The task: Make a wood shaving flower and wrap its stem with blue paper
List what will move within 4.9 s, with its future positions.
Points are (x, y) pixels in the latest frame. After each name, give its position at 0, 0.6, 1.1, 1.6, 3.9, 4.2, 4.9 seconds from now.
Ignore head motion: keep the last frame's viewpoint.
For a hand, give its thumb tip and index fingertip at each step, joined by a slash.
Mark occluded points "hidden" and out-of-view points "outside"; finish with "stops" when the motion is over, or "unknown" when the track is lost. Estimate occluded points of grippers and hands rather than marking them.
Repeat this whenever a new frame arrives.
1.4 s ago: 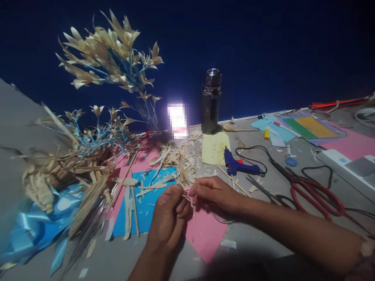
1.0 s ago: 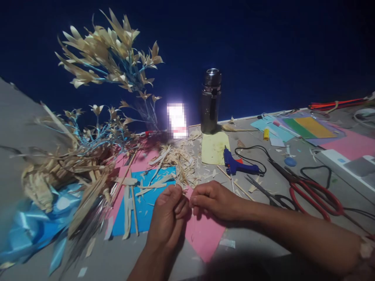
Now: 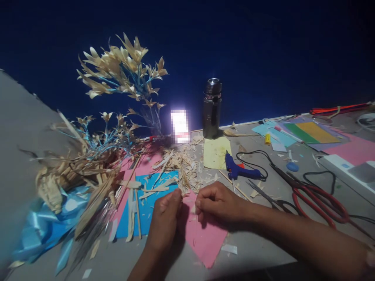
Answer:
thin wooden stick with wood shaving bud: (183, 197) (186, 197) (193, 204) (197, 188) (210, 178) stops
left hand: (183, 190)/(174, 212) (184, 198)/(181, 203) (193, 198)/(189, 209) (201, 186)/(196, 197) unknown
right hand: (197, 207)/(199, 217) (194, 191)/(196, 195) (205, 166)/(208, 186) (199, 173)/(199, 175) (211, 176)/(210, 175) (210, 175)/(212, 174) (211, 180)/(210, 179)

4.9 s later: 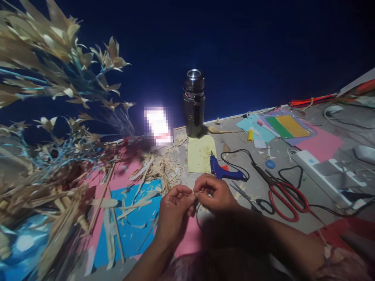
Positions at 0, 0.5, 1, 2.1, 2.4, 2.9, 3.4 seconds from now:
left hand: (196, 195)/(189, 193) (197, 198)/(192, 201) (192, 193)/(189, 199) (189, 191)/(187, 198) (189, 191)/(190, 183) (197, 198)/(201, 196) (190, 191)/(190, 197)
right hand: (196, 194)/(195, 194) (197, 198)/(194, 198) (195, 188)/(195, 188) (198, 189)/(195, 187) (199, 189)/(196, 192) (198, 193)/(195, 194) (199, 186)/(198, 184)

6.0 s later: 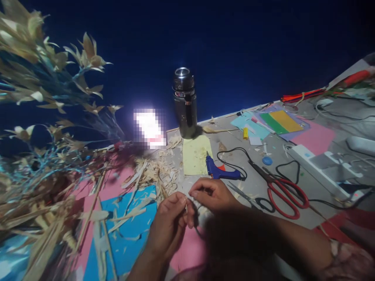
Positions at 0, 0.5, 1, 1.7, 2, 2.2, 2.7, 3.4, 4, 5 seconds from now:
thin wooden stick with wood shaving bud: (187, 203) (190, 198) (188, 201) (189, 194) (189, 196) (187, 195) (187, 193) (186, 200) (186, 207) (181, 193)
left hand: (189, 197)/(188, 206) (192, 198)/(189, 210) (192, 199)/(189, 206) (193, 200)/(190, 188) (189, 194)/(195, 192) (186, 194)/(188, 191) (186, 196)/(189, 185) (186, 195)/(185, 196) (187, 198)/(181, 210) (179, 190)/(180, 202)
right hand: (193, 195)/(189, 196) (189, 202)/(189, 201) (192, 199)/(191, 200) (190, 192)/(194, 193) (191, 198)/(193, 201) (192, 197)/(193, 199) (188, 196)/(193, 200) (191, 203)/(191, 206) (187, 210)/(188, 207) (196, 187)/(200, 194)

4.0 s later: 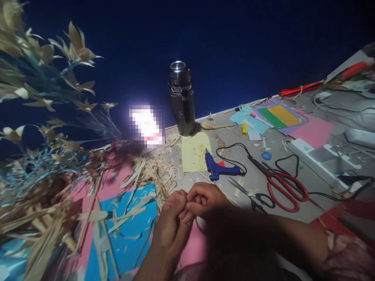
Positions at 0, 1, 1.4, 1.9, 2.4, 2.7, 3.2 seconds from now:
thin wooden stick with wood shaving bud: (186, 205) (180, 190) (179, 188) (186, 190) (188, 198) (194, 196) (191, 198)
left hand: (186, 195)/(180, 207) (178, 188)/(179, 200) (181, 187)/(177, 197) (183, 188)/(185, 207) (188, 193)/(189, 196) (200, 198)/(199, 201) (195, 201)/(192, 206)
right hand: (187, 207)/(188, 205) (195, 184)/(199, 190) (191, 187)/(194, 194) (189, 197)/(186, 188) (193, 185)/(199, 187) (190, 196)/(196, 195) (187, 201)/(196, 198)

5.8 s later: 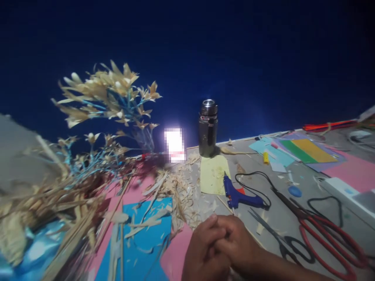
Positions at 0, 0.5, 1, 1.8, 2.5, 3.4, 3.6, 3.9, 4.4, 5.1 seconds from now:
thin wooden stick with wood shaving bud: hidden outside outside outside outside (206, 228) (208, 226) (209, 222) (208, 224) (194, 239)
left hand: (223, 256)/(218, 235) (235, 276)/(245, 274) (230, 274)/(240, 274) outside outside (204, 222)/(201, 226) (212, 228)/(208, 236) (211, 226)/(209, 226) (207, 222)/(205, 226) (195, 206)/(194, 214)
right hand: (216, 245)/(208, 248) (214, 256)/(214, 263) (211, 257)/(203, 257) (216, 269)/(212, 271) (210, 258)/(212, 268) (210, 222)/(207, 213) (208, 231)/(206, 224) (210, 229)/(211, 226) (207, 225)/(206, 223) (240, 193)/(239, 200)

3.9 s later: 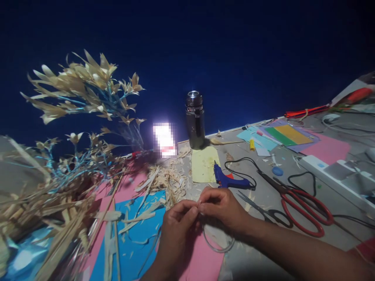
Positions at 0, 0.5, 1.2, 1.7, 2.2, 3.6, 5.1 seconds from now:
thin wooden stick with wood shaving bud: (199, 205) (198, 207) (186, 223) (182, 221) (180, 214) (191, 209) (190, 208)
small wood shaving petal: hidden hidden (185, 153) (185, 153) (185, 152) (194, 200) (192, 203)
left hand: (200, 208)/(199, 210) (196, 205)/(195, 210) (186, 194)/(185, 202) (183, 193)/(184, 203) (177, 192)/(181, 204) (191, 206)/(189, 216) (190, 201)/(184, 205)
right hand: (198, 210)/(201, 210) (196, 208)/(196, 207) (227, 177)/(227, 184) (192, 155)/(191, 154) (187, 156)/(188, 150) (192, 213)/(196, 206) (196, 206)/(197, 208)

